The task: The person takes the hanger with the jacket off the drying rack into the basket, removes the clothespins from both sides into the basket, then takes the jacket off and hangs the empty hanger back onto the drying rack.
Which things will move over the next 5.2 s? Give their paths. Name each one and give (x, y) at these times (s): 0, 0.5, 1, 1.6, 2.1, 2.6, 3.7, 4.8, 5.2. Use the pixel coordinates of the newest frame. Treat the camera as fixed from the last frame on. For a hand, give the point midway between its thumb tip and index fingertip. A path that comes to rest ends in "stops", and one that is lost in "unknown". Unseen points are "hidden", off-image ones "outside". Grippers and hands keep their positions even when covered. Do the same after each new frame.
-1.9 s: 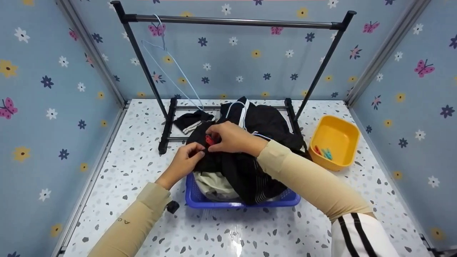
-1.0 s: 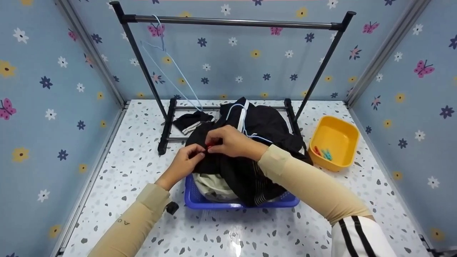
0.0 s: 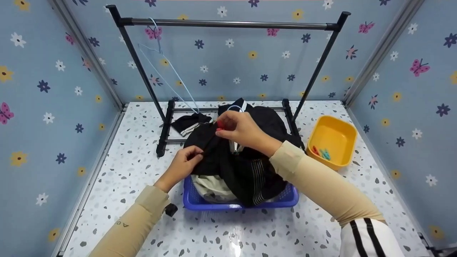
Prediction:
red clothespin: (220, 126) (235, 120) (252, 119) (274, 118) (289, 121) (306, 120) (324, 128) (325, 143) (323, 150)
right hand: (212, 126) (227, 120) (245, 118) (266, 117) (282, 118) (296, 116) (316, 126) (319, 142) (318, 148)

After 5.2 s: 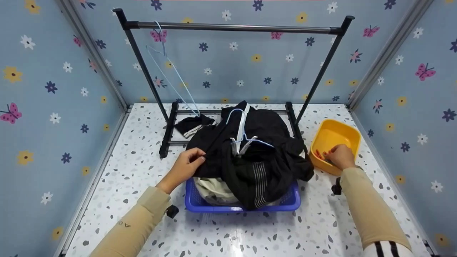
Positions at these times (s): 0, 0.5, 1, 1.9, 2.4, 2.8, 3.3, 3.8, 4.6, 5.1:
left hand: (201, 155) (201, 155) (201, 155) (201, 155) (201, 155) (201, 155) (201, 155) (203, 155) (218, 147) (209, 140)
right hand: (321, 152) (324, 142) (318, 129) (290, 118) (273, 120) (259, 126) (248, 134) (242, 136) (244, 135) (251, 133)

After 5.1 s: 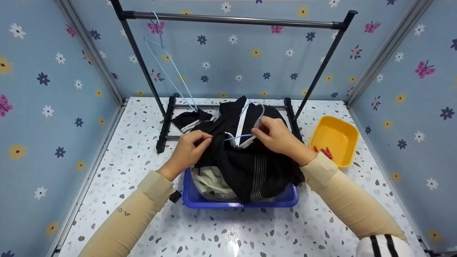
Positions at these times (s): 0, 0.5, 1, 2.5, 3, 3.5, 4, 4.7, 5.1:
light blue wire hanger: (251, 135) (261, 132) (267, 131) (240, 123) (237, 101) (241, 75) (260, 58) (292, 64) (308, 61)
left hand: (208, 136) (200, 132) (197, 129) (207, 144) (207, 151) stops
right hand: (251, 129) (262, 124) (269, 123) (250, 112) (242, 87) (244, 57) (264, 39) (291, 46) (310, 43)

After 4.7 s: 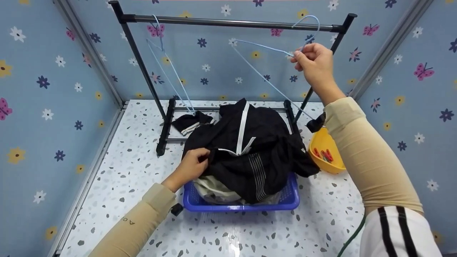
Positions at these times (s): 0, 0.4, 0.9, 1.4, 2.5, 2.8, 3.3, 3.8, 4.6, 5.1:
light blue wire hanger: (293, 67) (308, 64) (312, 62) (307, 68) (303, 71) stops
left hand: (207, 155) (207, 156) (207, 156) (207, 156) (207, 147) (210, 151) (212, 158) (213, 156) (210, 157) (218, 163)
right hand: (291, 49) (310, 46) (312, 44) (304, 51) (308, 66) (306, 76) (296, 103) (281, 131) (266, 151) (251, 172)

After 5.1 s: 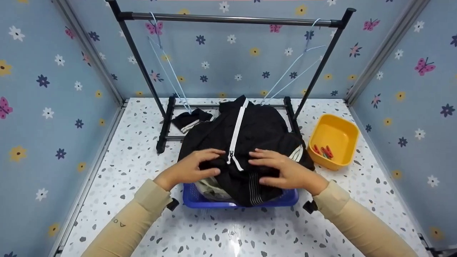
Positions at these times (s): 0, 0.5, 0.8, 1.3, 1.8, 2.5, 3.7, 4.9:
left hand: (217, 160) (226, 168) (229, 179) (229, 182) unknown
right hand: (249, 169) (244, 186) (245, 190) (258, 157) (293, 138) (288, 140) (248, 147) (261, 139)

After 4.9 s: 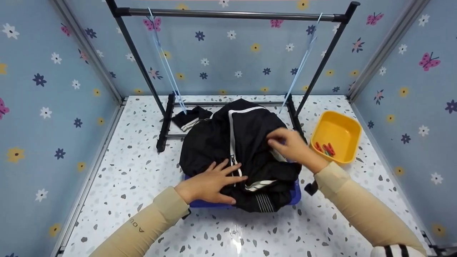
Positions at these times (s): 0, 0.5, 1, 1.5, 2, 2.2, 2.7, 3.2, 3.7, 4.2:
black jacket with white zipper: (241, 152) (240, 152) (240, 153) (239, 150) (239, 151) (240, 153) (239, 159) stops
right hand: (263, 137) (276, 117) (267, 115) (261, 107) (257, 123) (259, 135) (248, 165) (241, 154) (239, 166) (239, 168)

